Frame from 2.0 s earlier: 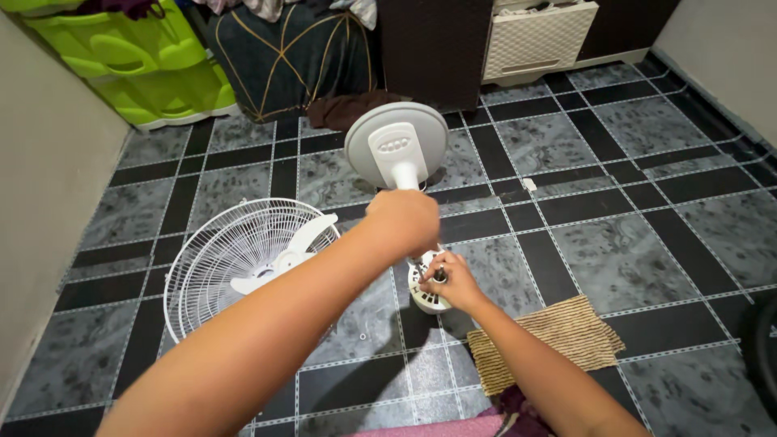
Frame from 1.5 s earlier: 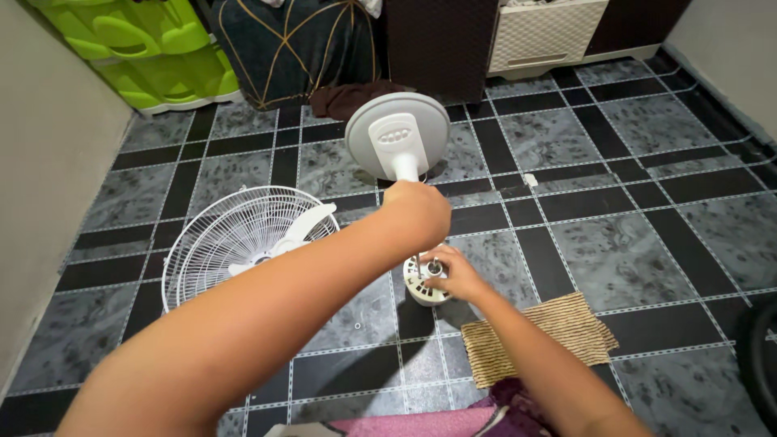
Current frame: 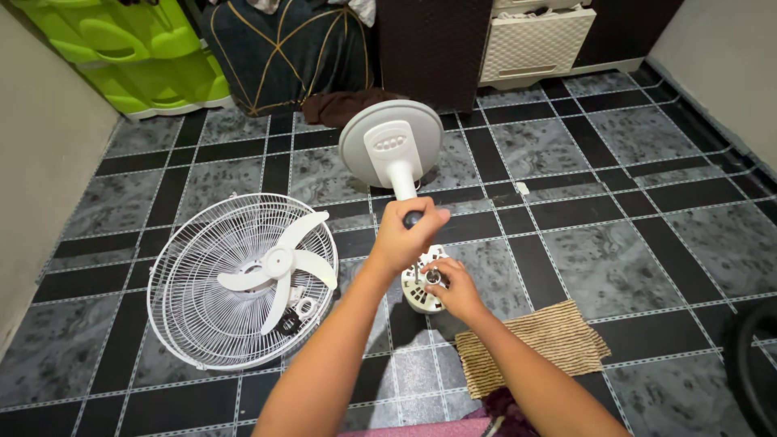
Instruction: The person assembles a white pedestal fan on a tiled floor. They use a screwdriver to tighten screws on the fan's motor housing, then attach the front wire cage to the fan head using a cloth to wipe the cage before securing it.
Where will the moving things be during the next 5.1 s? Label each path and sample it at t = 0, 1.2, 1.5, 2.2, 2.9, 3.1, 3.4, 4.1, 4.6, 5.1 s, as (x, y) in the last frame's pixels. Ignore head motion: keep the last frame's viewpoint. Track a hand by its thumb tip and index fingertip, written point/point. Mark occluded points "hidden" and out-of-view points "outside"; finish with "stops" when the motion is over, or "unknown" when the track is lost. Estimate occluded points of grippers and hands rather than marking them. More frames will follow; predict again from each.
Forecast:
white fan body with base and motor: (406, 192) (402, 199) (402, 195) (405, 204) (402, 201) (404, 204) (414, 206) (400, 209) (387, 215) (398, 214)
black-handled screwdriver: (415, 240) (363, 280) (362, 283) (361, 257) stops
left hand: (445, 212)/(428, 233) (380, 239)/(351, 223) (371, 262)/(349, 236) (402, 235)/(416, 247) (416, 230)/(420, 235) (422, 230)/(422, 233) (428, 236)/(429, 242) (415, 239)/(423, 237) (420, 237)/(420, 245) (414, 249)/(417, 241)
right hand: (427, 291)/(424, 272) (428, 287)/(425, 269) (427, 283)/(424, 266) (441, 273)/(442, 249) (445, 278)/(452, 257) (452, 280)/(455, 262) (464, 289)/(457, 275) (455, 275)/(461, 253) (425, 297)/(446, 263) (394, 329)/(421, 273)

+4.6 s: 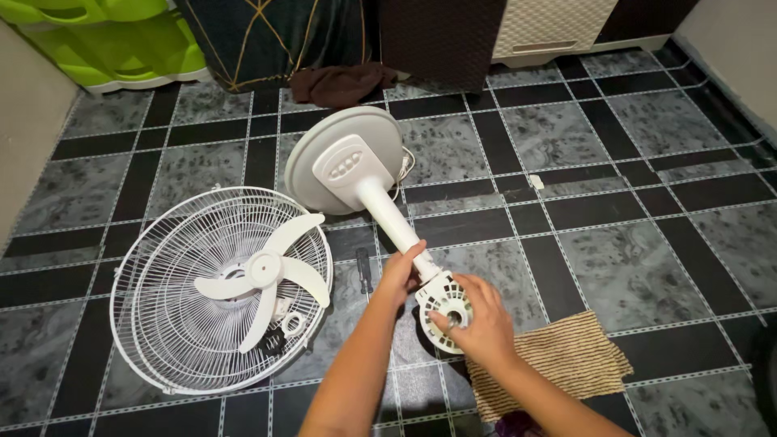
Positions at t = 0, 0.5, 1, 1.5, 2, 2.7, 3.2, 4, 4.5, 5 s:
white fan body with base and motor: (388, 218) (401, 217) (407, 227) stops
small metal nut: hidden hidden hidden hidden hidden (369, 304) (372, 292) (410, 275) stops
left hand: (423, 242)/(423, 249) (415, 253)/(418, 244) (410, 264)/(412, 248) (367, 311)/(369, 297) (347, 353)/(347, 331) (361, 312)/(369, 302) (366, 301)/(374, 284) (403, 278)/(405, 269) (409, 274)/(409, 270) (406, 270)/(408, 269)
right hand: (434, 319)/(457, 278) (398, 354)/(428, 289) (399, 336)/(418, 304) (408, 322)/(412, 306) (375, 324)/(377, 315) (379, 312)/(375, 300) (383, 304)/(381, 289) (415, 284)/(415, 271) (427, 277)/(426, 269) (418, 280)/(419, 274)

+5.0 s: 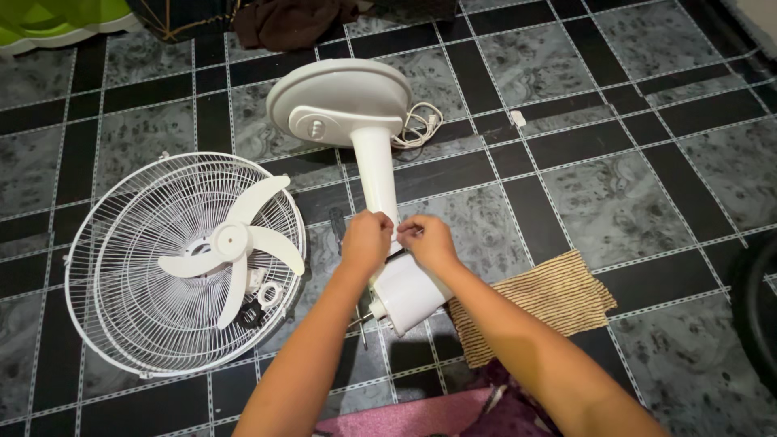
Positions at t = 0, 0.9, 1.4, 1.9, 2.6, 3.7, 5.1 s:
right hand: (399, 237)/(401, 231) (399, 233)/(406, 228) (400, 232)/(402, 222) (397, 233)/(395, 228) (397, 236)/(393, 231) (402, 239)/(401, 239) (391, 251)/(395, 233)

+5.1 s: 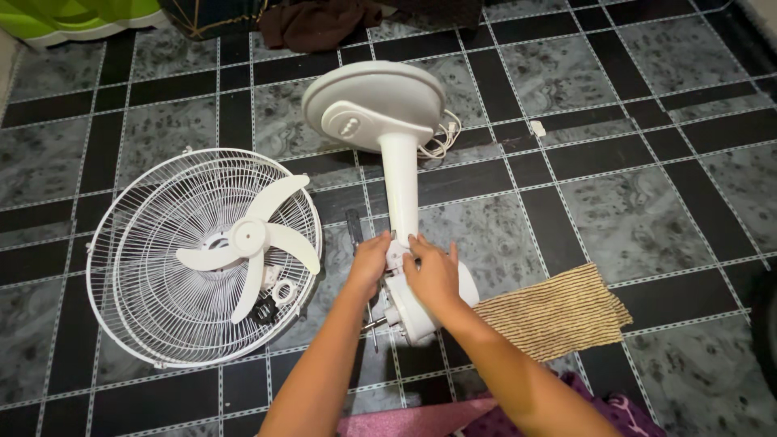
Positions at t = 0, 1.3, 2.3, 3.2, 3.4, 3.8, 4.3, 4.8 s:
white fan body with base and motor: (402, 194) (418, 176) (441, 179) (445, 188) (444, 186) (445, 188) stops
black-handled screwdriver: (356, 233) (356, 233) (356, 233) (356, 233) (356, 269) (355, 229) (360, 163) (368, 188)
left hand: (387, 233)/(400, 241) (372, 284)/(381, 282) (465, 332)/(481, 315) (352, 224)/(353, 211) (360, 234)/(336, 215) (364, 200)/(356, 187) (350, 153)/(336, 130) (358, 183)/(339, 160)
right hand: (405, 257)/(409, 239) (408, 234)/(423, 230) (434, 236)/(430, 234) (426, 249)/(427, 239) (425, 249)/(426, 241) (426, 251)/(426, 241) (441, 238)/(427, 242) (441, 237)/(430, 243)

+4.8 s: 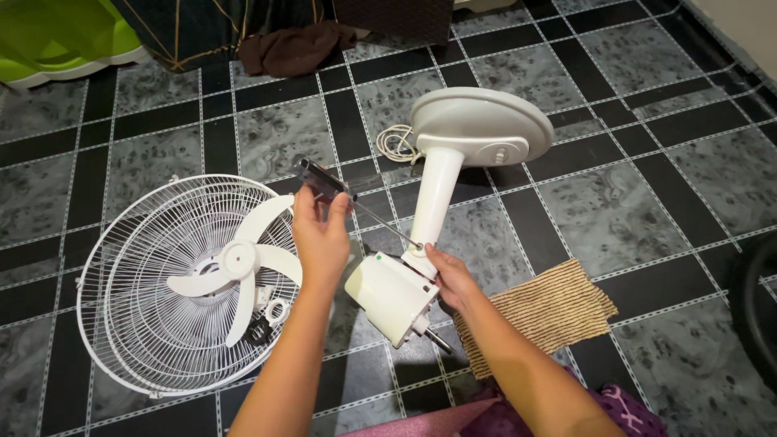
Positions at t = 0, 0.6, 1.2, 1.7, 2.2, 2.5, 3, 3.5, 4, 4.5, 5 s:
black-handled screwdriver: (354, 202) (369, 201) (430, 238) hidden hidden (663, 338) (654, 327) (762, 363) (741, 338) outside outside
left hand: (344, 197)/(325, 177) (353, 197)/(330, 178) (406, 217)/(378, 198) (393, 199)/(373, 200) (384, 229)/(388, 211) (403, 223)/(372, 238) (410, 234)/(387, 241) (419, 238)/(390, 244) (431, 244)/(425, 231) (415, 252)/(414, 245) (418, 236)/(415, 233)

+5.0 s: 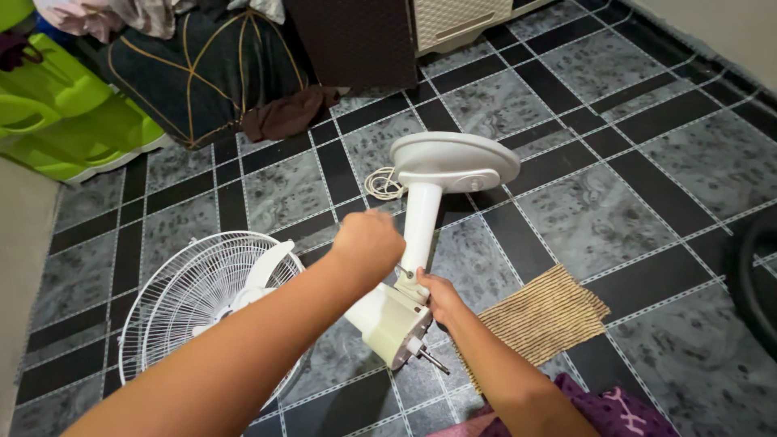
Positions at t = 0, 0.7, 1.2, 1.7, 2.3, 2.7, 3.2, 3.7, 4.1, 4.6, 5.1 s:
white fan body with base and motor: (420, 226) (423, 218) (420, 226) (421, 226) (421, 225) (423, 225) (423, 226) (417, 229) (402, 221) stops
black-handled screwdriver: (398, 267) (401, 263) (408, 270) (403, 267) (397, 262) (397, 257) (403, 264) (386, 260) (373, 255) (380, 239) (350, 235)
left hand: (385, 255)/(384, 253) (400, 263)/(396, 257) (387, 273)/(381, 268) (389, 256)/(384, 251) (386, 257)/(369, 255) (407, 236)/(384, 226) (398, 256)/(394, 243) (385, 250)/(372, 232) (379, 244)/(353, 233) (387, 243)/(373, 224) (340, 202)/(349, 208)
right hand: (419, 270)/(413, 277) (417, 275)/(413, 276) (419, 269)/(413, 275) (420, 269)/(414, 276) (419, 269)/(413, 276) (420, 268)/(412, 276) (421, 267)/(413, 275) (414, 258)/(422, 242) (374, 270)/(366, 255) (386, 257)/(378, 246) (397, 263)/(393, 226)

